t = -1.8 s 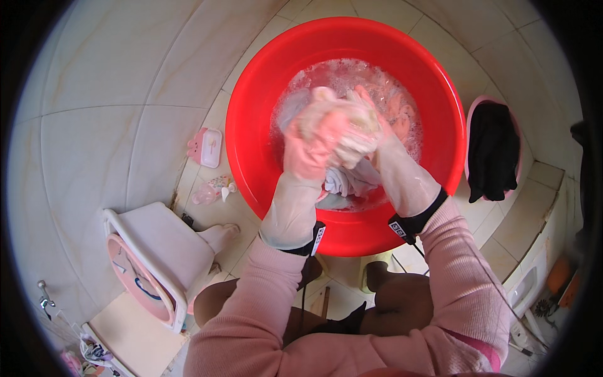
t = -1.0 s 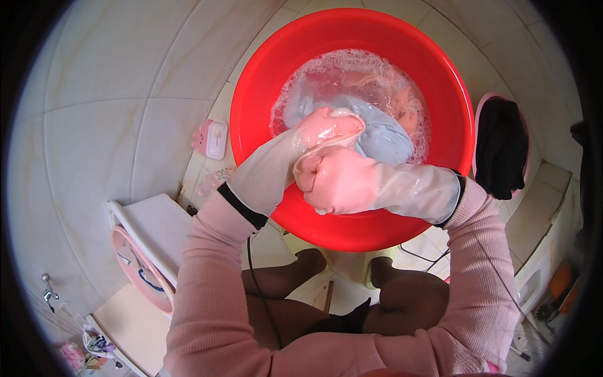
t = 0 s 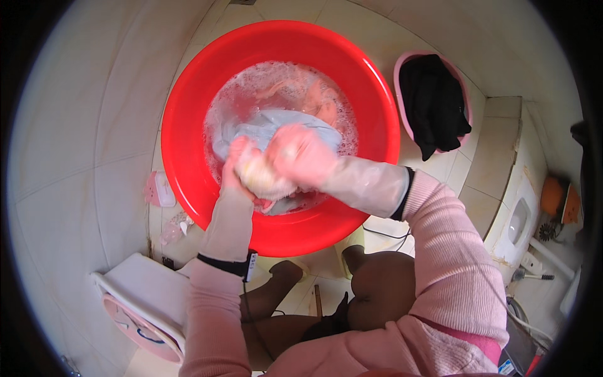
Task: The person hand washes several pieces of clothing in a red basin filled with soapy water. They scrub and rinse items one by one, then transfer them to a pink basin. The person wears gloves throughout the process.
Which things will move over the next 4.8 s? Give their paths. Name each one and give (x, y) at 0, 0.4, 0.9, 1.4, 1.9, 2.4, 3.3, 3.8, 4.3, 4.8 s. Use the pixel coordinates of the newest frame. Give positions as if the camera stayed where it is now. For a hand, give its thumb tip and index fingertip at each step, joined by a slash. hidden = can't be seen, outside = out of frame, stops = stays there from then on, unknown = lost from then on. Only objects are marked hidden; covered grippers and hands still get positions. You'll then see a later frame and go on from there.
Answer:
cream knitted garment: (264, 173) (302, 151) (388, 130) (372, 130) (385, 129) stops
peach garment: (316, 100) (316, 100) (316, 100) (316, 100) (301, 103) (286, 106) (274, 109) (270, 103) (283, 117) (274, 102)
light blue garment: (269, 130) (269, 130) (269, 130) (267, 145) (278, 170) (256, 162) stops
left hand: (250, 139)/(266, 139) (255, 120)/(276, 114) (366, 124)/(366, 119) (334, 127)/(325, 126) (292, 190)/(288, 186) (274, 98)/(262, 82) (267, 130)/(253, 121) (231, 132)/(222, 120) (253, 138)/(247, 132) (257, 124)/(248, 110)
right hand: (279, 158)/(280, 161) (325, 170)/(315, 110) (399, 128)/(392, 96) (380, 127)/(385, 96) (302, 88)/(301, 70) (289, 124)/(300, 93) (285, 116)/(289, 96) (309, 73)/(307, 65) (299, 93)/(312, 79) (293, 84)/(295, 80)

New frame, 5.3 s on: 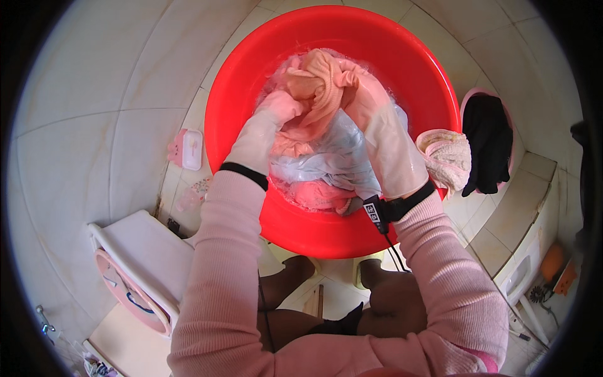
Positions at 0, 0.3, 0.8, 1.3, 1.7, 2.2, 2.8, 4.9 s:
peach garment: (316, 92) (314, 99) (317, 104) (303, 102) (307, 86) (305, 105) (296, 76) (439, 120)
left hand: (302, 97)/(301, 82) (292, 94)/(288, 84) (308, 89)/(306, 79) (300, 67)/(293, 50) (260, 64)/(248, 56) (294, 78)/(288, 83) (212, 95)/(253, 79) (417, 101)/(415, 94)
right hand: (342, 81)/(330, 65) (343, 87)/(347, 67) (333, 103)/(322, 84) (325, 89)/(320, 77) (352, 54)/(351, 48) (311, 113)/(318, 66) (338, 42)/(331, 32) (482, 126)/(480, 112)

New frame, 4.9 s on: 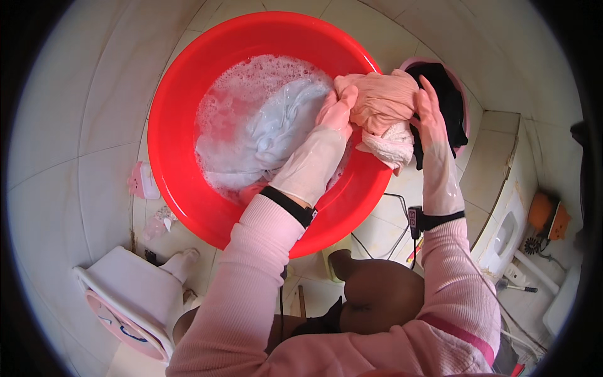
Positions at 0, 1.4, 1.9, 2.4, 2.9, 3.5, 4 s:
pink and grey garment: (252, 193) (252, 193) (252, 193) (296, 192) (263, 116) (258, 125) (264, 129)
light blue garment: (273, 130) (296, 137) (255, 139) (242, 156) (245, 201) (282, 170) (282, 170)
left hand: (349, 86)/(348, 80) (285, 118)/(269, 92) (250, 113)/(238, 95) (242, 134)/(240, 106) (268, 168)/(261, 166) (243, 124)/(226, 115) (257, 146)/(247, 121)
right hand: (421, 94)/(420, 82) (382, 112)/(397, 76) (308, 128)/(309, 104) (286, 143)/(291, 126) (287, 103)/(295, 90) (279, 117)/(283, 113) (318, 95)/(311, 92)

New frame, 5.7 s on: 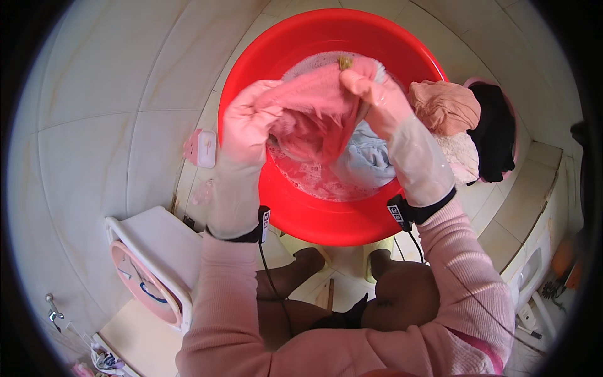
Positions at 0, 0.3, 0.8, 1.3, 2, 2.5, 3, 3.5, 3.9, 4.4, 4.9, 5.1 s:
pink and grey garment: (316, 106) (314, 107) (306, 143) (283, 99) (292, 95) (299, 91) (300, 118) (301, 120) (298, 151) (308, 175) (453, 145) (440, 141)
left hand: (286, 104)/(291, 80) (293, 95)/(298, 58) (305, 118)/(298, 109) (270, 96)/(263, 91) (280, 52)/(277, 47) (209, 105)/(244, 90) (247, 120)/(258, 96) (274, 118)/(270, 98) (292, 122)/(304, 115) (330, 142)/(333, 145) (423, 130)/(424, 126) (414, 132)/(409, 127)
right hand: (343, 83)/(329, 76) (329, 82)/(317, 79) (338, 97)/(338, 97) (339, 88)/(334, 80) (299, 114)/(303, 66) (353, 55)/(345, 45) (339, 108)/(328, 94) (335, 94)/(314, 91) (291, 161)/(308, 160) (311, 219)/(314, 214) (500, 136)/(504, 124) (468, 140)/(481, 120)

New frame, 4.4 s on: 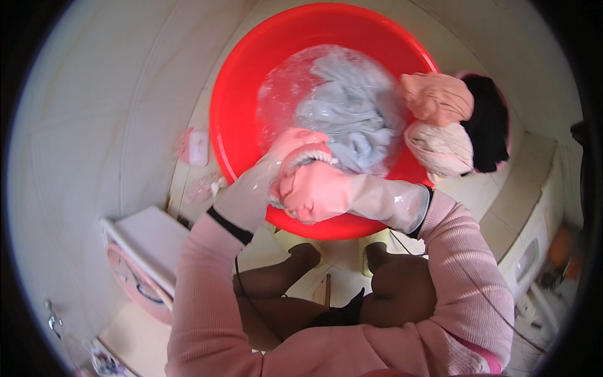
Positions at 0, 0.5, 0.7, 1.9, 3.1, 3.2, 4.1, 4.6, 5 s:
pink and grey garment: (300, 170) (447, 135) (433, 133) (443, 136) stops
light blue garment: (351, 111) (351, 111) (351, 111) (316, 126) (327, 148) (322, 149) (320, 122) (299, 131) (314, 124)
left hand: (321, 136)/(324, 139) (415, 121)/(416, 118) (406, 124)/(401, 120) (286, 98)/(280, 81) (327, 119)/(318, 99) (316, 126)/(306, 107) (323, 139)/(291, 119) (272, 121)/(288, 104) (288, 111)/(275, 94)
right hand: (305, 214)/(307, 208) (493, 126)/(497, 115) (461, 131)/(474, 111) (343, 173)/(344, 170) (335, 128)/(347, 107) (337, 120)/(350, 109) (340, 133)/(346, 114) (316, 106)/(308, 86) (351, 83)/(348, 75)

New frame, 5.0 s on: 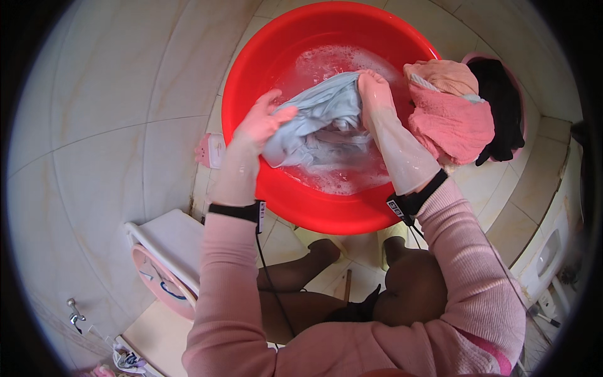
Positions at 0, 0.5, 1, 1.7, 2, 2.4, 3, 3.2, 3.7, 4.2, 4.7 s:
light blue garment: (318, 123) (331, 129) (250, 81) (286, 104) (268, 131) (280, 135) (291, 165) (289, 163) (291, 166) (299, 151) (306, 153)
left hand: (296, 112)/(284, 96) (310, 122)/(291, 99) (200, 88)/(230, 15) (248, 126)/(264, 105) (208, 134)/(218, 103) (226, 124)/(251, 111) (293, 141)/(305, 123) (301, 145)/(310, 129) (285, 144)/(287, 145) (313, 128)/(309, 129) (285, 124)/(300, 123)
right hand: (355, 79)/(352, 72) (347, 120)/(349, 95) (296, 123)/(304, 69) (313, 74)/(290, 66) (323, 107)/(301, 99) (299, 103)/(296, 101) (303, 203)/(299, 197) (298, 201)/(304, 194) (299, 179)/(297, 171) (509, 164)/(500, 164) (494, 147)/(493, 144)

